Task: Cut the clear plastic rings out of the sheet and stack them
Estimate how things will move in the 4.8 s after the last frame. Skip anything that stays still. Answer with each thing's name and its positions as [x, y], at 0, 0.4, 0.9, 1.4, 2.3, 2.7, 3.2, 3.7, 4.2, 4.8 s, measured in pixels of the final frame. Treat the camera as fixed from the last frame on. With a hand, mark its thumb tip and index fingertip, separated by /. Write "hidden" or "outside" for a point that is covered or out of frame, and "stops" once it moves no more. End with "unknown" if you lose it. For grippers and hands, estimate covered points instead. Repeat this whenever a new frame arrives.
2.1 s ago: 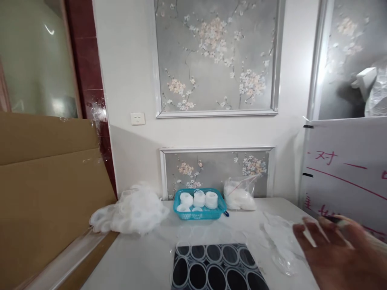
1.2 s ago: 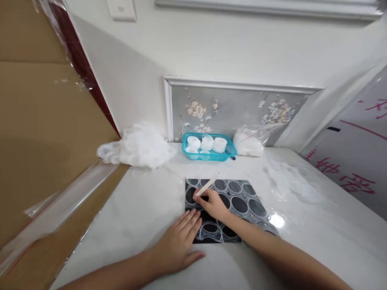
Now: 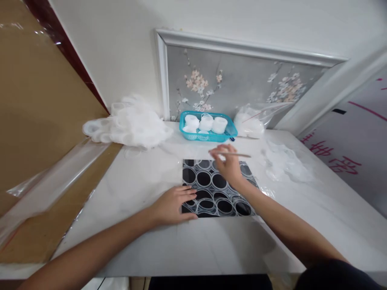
white craft knife with black blade: [230, 154] [227, 174] [227, 174] [266, 147] [223, 196] [259, 179] [263, 182] [278, 161] [283, 184] [277, 187]
left hand: [198, 218]/[199, 197] [210, 219]/[208, 194] [211, 215]/[208, 193] [208, 213]/[206, 192] [220, 216]/[216, 192] [235, 208]/[229, 189] [238, 214]/[232, 193] [235, 215]/[231, 194] [250, 213]/[248, 195] [248, 211]/[246, 194]
right hand: [217, 150]/[211, 152] [209, 180]/[208, 184] [210, 181]/[208, 184] [237, 152]/[231, 155] [224, 181]/[218, 181] [244, 179]/[240, 182] [243, 182]/[239, 185] [262, 168]/[254, 167] [261, 183]/[256, 187] [256, 185]/[252, 188]

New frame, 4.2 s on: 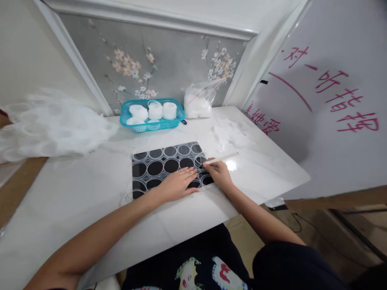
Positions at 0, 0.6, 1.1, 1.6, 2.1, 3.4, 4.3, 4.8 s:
white craft knife with black blade: [220, 159] [217, 162] [212, 163] [190, 97] [206, 115] [193, 111] [232, 125] [207, 95]
bunch of clear plastic rings: hidden hidden hidden [138, 139] [137, 155] [122, 123] [126, 125] [132, 107]
left hand: [198, 191]/[198, 175] [197, 189]/[197, 175] [197, 191]/[197, 177] [107, 123]/[120, 138] [125, 138]/[147, 141] [124, 150]/[135, 167] [120, 159]/[131, 177] [123, 138]/[131, 153]
right hand: [204, 162]/[203, 167] [202, 165]/[200, 168] [212, 155]/[206, 155] [155, 116]/[156, 120] [158, 131]/[156, 138] [167, 146]/[169, 148] [261, 113]/[211, 144] [221, 99]/[208, 115]

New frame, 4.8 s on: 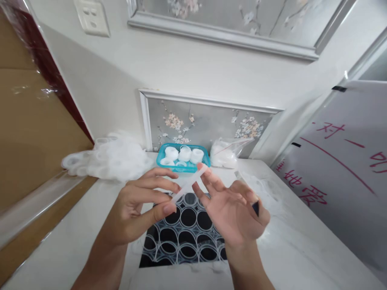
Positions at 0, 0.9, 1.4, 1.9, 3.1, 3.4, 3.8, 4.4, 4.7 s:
white craft knife with black blade: [247, 190] [229, 171] [230, 171] [235, 175] [224, 170] [292, 168] [302, 170] [227, 163] [226, 171]
bunch of clear plastic rings: [189, 183] [192, 167] [192, 168] [192, 169] [191, 172] [261, 168] [263, 174] [211, 170] [207, 171]
left hand: [177, 203]/[179, 217] [183, 176]/[188, 180] [182, 179]/[189, 181] [184, 177]/[187, 186] [176, 167]/[179, 172] [230, 160]/[230, 168] [253, 166]/[252, 173] [206, 171]/[206, 178] [212, 185]/[207, 193]
right hand: [258, 199]/[246, 207] [239, 171]/[234, 176] [247, 172]/[240, 175] [250, 176]/[243, 180] [226, 167]/[220, 170] [281, 162]/[280, 164] [272, 162]/[266, 162] [221, 169]/[220, 171] [207, 179]/[206, 179]

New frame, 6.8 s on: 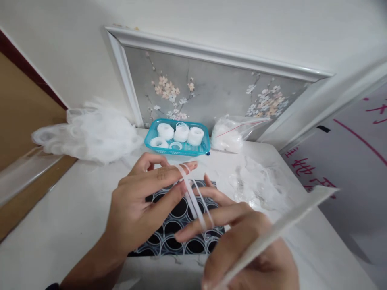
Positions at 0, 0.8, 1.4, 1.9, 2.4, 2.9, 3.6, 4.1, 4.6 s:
white craft knife with black blade: hidden [342, 208] [354, 213] [338, 209] [344, 209] [346, 210] [331, 200] [271, 253] [233, 267]
bunch of clear plastic rings: [195, 197] [158, 142] stops
left hand: [185, 181]/[199, 163] [166, 138]/[159, 131] [159, 141]/[155, 136] [158, 141]/[155, 139] [151, 143]/[157, 146] [146, 144]/[154, 147] [151, 176]/[158, 175] [196, 263]/[204, 242] [247, 189]/[237, 195]

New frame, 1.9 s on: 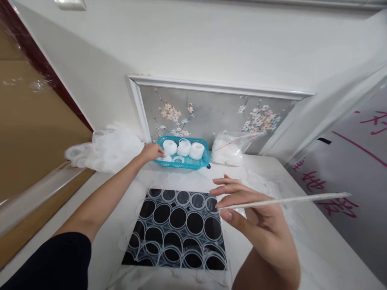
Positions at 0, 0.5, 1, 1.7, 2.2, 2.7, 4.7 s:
white craft knife with black blade: [281, 202] [282, 201] [283, 202] [283, 198] [270, 269] [228, 279] hidden
left hand: [164, 156]/[162, 154] [157, 157]/[163, 160] [154, 158]/[161, 161] [156, 187]/[162, 186] [193, 276]/[202, 256] [236, 197]/[229, 204] outside
right hand: [219, 211]/[217, 210] [220, 208]/[218, 209] [220, 208]/[218, 207] [220, 196]/[218, 196] [238, 257]/[238, 255] [202, 277]/[202, 275] unknown

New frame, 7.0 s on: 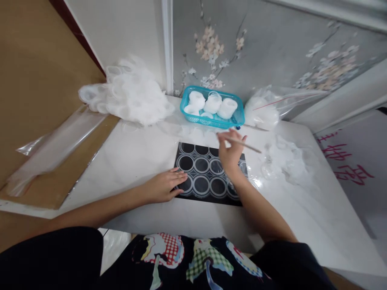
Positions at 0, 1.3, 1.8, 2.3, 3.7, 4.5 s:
white craft knife with black blade: [239, 143] [263, 143] [239, 168] [267, 145] [270, 173] [270, 173]
left hand: [184, 190]/[190, 179] [194, 198]/[199, 183] [211, 197]/[215, 183] [208, 201]/[215, 183] [239, 193]/[243, 181] [240, 188]/[242, 175]
right hand: [209, 148]/[204, 149] [237, 144]/[230, 144] [221, 168]/[218, 168] [247, 150]/[238, 148] [251, 170]/[248, 171] [250, 169]/[246, 169]

